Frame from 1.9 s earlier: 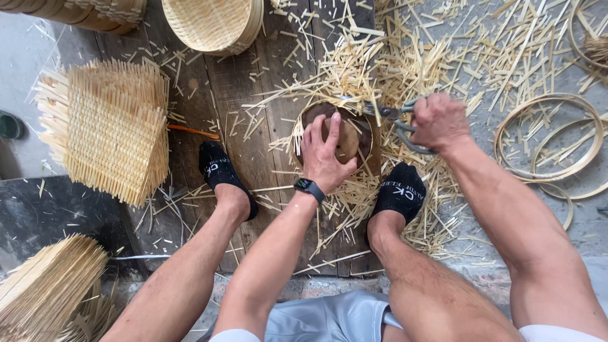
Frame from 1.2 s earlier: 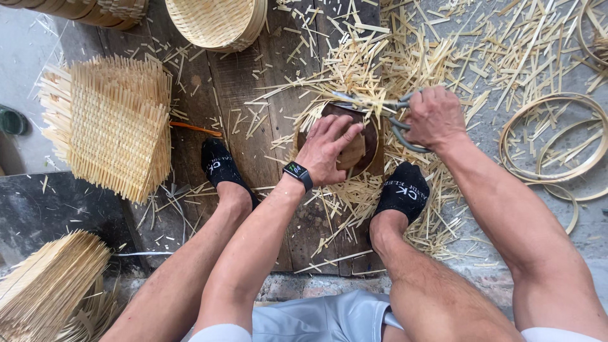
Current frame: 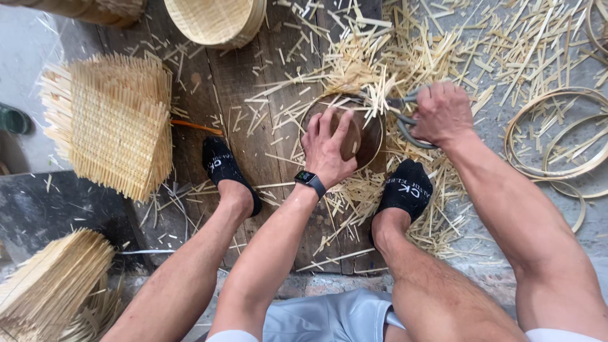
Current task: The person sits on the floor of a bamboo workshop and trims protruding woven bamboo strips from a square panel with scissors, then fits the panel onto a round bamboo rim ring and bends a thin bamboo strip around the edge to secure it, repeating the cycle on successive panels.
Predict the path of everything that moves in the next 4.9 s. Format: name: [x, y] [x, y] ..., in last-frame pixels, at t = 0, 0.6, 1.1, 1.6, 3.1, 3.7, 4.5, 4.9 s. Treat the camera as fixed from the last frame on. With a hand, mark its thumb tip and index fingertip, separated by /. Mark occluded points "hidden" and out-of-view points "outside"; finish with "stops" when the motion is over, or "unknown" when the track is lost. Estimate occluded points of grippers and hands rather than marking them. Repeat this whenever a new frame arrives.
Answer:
large metal scissors: [394, 107] [403, 105] [395, 111] [388, 114] [466, 80] stops
round dark wooden mold: [342, 133] [341, 134] [341, 138] [339, 142] [348, 152] [348, 130] [378, 142] [415, 159]
round woven bamboo tray: [342, 132] [341, 133] [341, 137] [340, 141] [349, 151] [349, 132] [344, 122] [321, 107]
left hand: [352, 160]/[353, 110] [348, 165]/[361, 124] [346, 169]/[366, 128] [344, 174]/[364, 142] [313, 142]/[309, 137] [332, 161]/[334, 161] [312, 122]/[316, 109] [351, 143]/[338, 124]
right hand: [421, 109]/[433, 102] [412, 118]/[436, 98] [416, 119]/[428, 104] [409, 119]/[421, 106] [385, 152]/[388, 157] [378, 153]/[377, 156] [390, 156]/[382, 138] [442, 171]/[422, 156]

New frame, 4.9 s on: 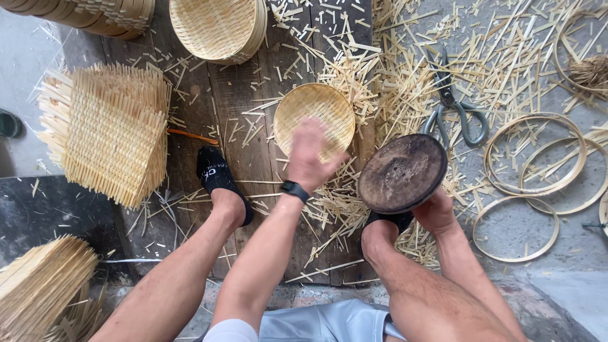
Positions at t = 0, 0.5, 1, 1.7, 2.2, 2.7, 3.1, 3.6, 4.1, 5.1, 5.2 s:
round dark wooden mold: [402, 174] [349, 161] [359, 169] [328, 142] [328, 142] [328, 142] hidden hidden hidden hidden hidden
round woven bamboo tray: [314, 123] [238, 23] [211, 6] [209, 14] stops
woven bamboo panel: [114, 139] [114, 139] [114, 139] [105, 132] [114, 141] [117, 105] [326, 143] [317, 141] [316, 147] stops
bamboo rim ring: [535, 155] [535, 155] [535, 155] [535, 155] [535, 155] [535, 155] [535, 155] [535, 155] [542, 158] [411, 276] [394, 273]
left hand: [342, 158]/[330, 139] [248, 77]/[260, 69] [229, 55]/[236, 47] [147, 155]/[140, 152] [185, 159]/[162, 145] [184, 164]/[175, 146] [295, 161]/[272, 139] [280, 151]/[258, 134] [247, 141]/[220, 126] [344, 156]/[376, 190] [342, 143]/[362, 206]
right hand: [427, 186]/[409, 171] [366, 180]/[361, 172] [405, 174]/[379, 176] [356, 179]/[352, 186] [363, 175]/[358, 180] [391, 153]/[371, 158] [357, 148]/[363, 139] [393, 138]/[404, 129] [513, 191]/[509, 184] [379, 233]/[379, 220] [358, 228]/[351, 209]

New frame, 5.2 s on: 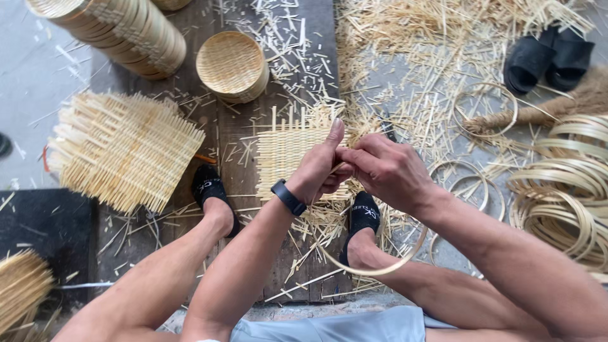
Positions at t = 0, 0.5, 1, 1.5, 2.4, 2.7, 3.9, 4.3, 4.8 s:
woven bamboo panel: [295, 157] [295, 157] [295, 157] [295, 157] [295, 157] [295, 157] [311, 152] [307, 160] [307, 159]
bamboo rim ring: [371, 219] [306, 164] [318, 173] [318, 185] [305, 164] [305, 163] [311, 160] [308, 166] [307, 161]
left hand: [333, 122]/[346, 167] [257, 135]/[273, 136] [277, 144]/[272, 164] [287, 150]/[276, 164] [274, 164]/[270, 159] [275, 163]/[271, 157] [302, 136]/[303, 134] [301, 135]/[303, 136] [308, 153]/[297, 143]
right hand: [346, 169]/[342, 152] [321, 202]/[329, 186] [354, 132]/[364, 146] [343, 144]/[362, 162] [337, 161]/[339, 155] [337, 158]/[339, 154] [292, 202]/[287, 166] [317, 133]/[322, 153] [377, 134]/[388, 143]

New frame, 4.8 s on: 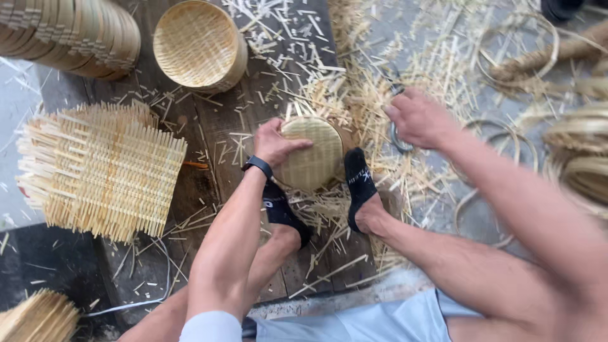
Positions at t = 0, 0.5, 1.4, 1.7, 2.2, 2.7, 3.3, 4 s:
large metal scissors: [397, 93] [398, 112] [380, 153] [383, 149] [373, 137] [373, 139] [364, 135] [367, 135]
round dark wooden mold: hidden [313, 151] [324, 150] [323, 150] [328, 154] [318, 156] stops
woven bamboo panel: [310, 153] [327, 145] [327, 143] [327, 143] [332, 146] [321, 149] stops
bamboo rim ring: [310, 153] [325, 148] [327, 145] [327, 145] [332, 148] [321, 151] stops
left hand: [310, 144]/[295, 131] [328, 185]/[333, 165] [350, 160]/[319, 124] [349, 161]/[320, 123] [344, 175]/[338, 127] [325, 187]/[344, 136] [336, 181]/[337, 137] [344, 165]/[317, 132]
right hand: [390, 110]/[402, 117] [399, 142]/[418, 129] [381, 167]/[400, 153] [394, 159]/[405, 159] [389, 147]/[403, 132] [389, 138]/[397, 137] [378, 144]/[395, 129] [377, 146]/[393, 128]

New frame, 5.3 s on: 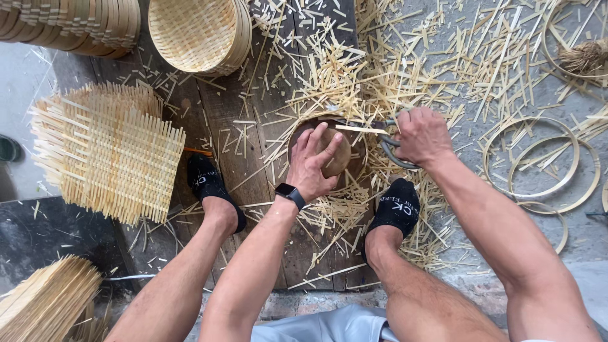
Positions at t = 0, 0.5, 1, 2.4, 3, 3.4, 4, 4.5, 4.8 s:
large metal scissors: [383, 128] [390, 128] [389, 131] [438, 93] stops
round dark wooden mold: [327, 150] [328, 148] [330, 155] [337, 163] [339, 162] [342, 164] [339, 155] [342, 152] [383, 158]
woven bamboo panel: [327, 148] [327, 148] [330, 155] [337, 161] [339, 161] [341, 164] [338, 155] [330, 147] [314, 152]
bamboo rim ring: [327, 149] [327, 148] [330, 155] [337, 161] [339, 161] [341, 164] [338, 155] [332, 147] [314, 152]
left hand: [334, 179]/[343, 136] [341, 176]/[342, 129] [334, 189]/[355, 145] [338, 114]/[328, 114] [301, 136]/[298, 135] [309, 159]/[305, 157] [319, 177]/[323, 180] [319, 166]/[314, 144] [277, 138]/[287, 144]
right hand: [403, 133]/[415, 128] [400, 131]/[416, 125] [400, 148]/[421, 134] [373, 156]/[380, 146] [371, 183]/[380, 185] [375, 167]/[375, 166] [365, 170]/[364, 173] [332, 174]/[361, 143] [414, 165]/[386, 148]

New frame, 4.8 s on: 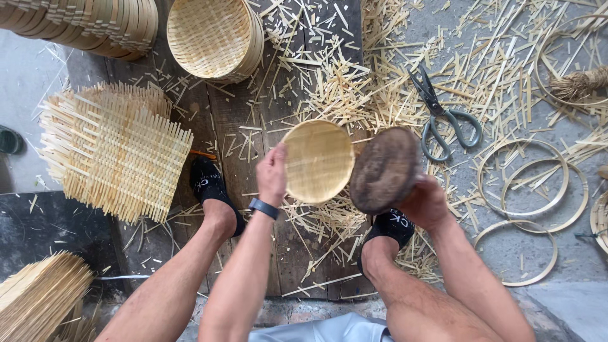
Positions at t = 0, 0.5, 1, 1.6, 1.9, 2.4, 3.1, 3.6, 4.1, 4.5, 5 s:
round dark wooden mold: [384, 170] [401, 174] [407, 184] [423, 190] [539, 286] outside outside [411, 165] [335, 151] hidden hidden
woven bamboo panel: [316, 161] [305, 146] [206, 21] [205, 31] stops
bamboo rim ring: [316, 161] [305, 146] [206, 21] [205, 31] stops
woven bamboo panel: [119, 158] [119, 158] [119, 158] [119, 158] [119, 158] [119, 158] [119, 158] [119, 158] [22, 156] [319, 148] [327, 152]
left hand: [282, 146]/[290, 152] [329, 173]/[332, 162] [223, 71]/[230, 66] [223, 89]/[213, 54] [131, 219]/[131, 193] [166, 307]/[160, 289] [189, 309]/[186, 296] [189, 227]/[159, 209] outside [289, 202]/[308, 181] [292, 167]/[264, 152]
right hand: [413, 178]/[387, 161] [432, 187]/[403, 171] [447, 195]/[412, 183] [456, 204]/[431, 187] [546, 316]/[520, 263] outside outside/[557, 321] [416, 183]/[406, 169] [370, 156]/[362, 163] [389, 158]/[370, 153] [362, 158]/[365, 153]

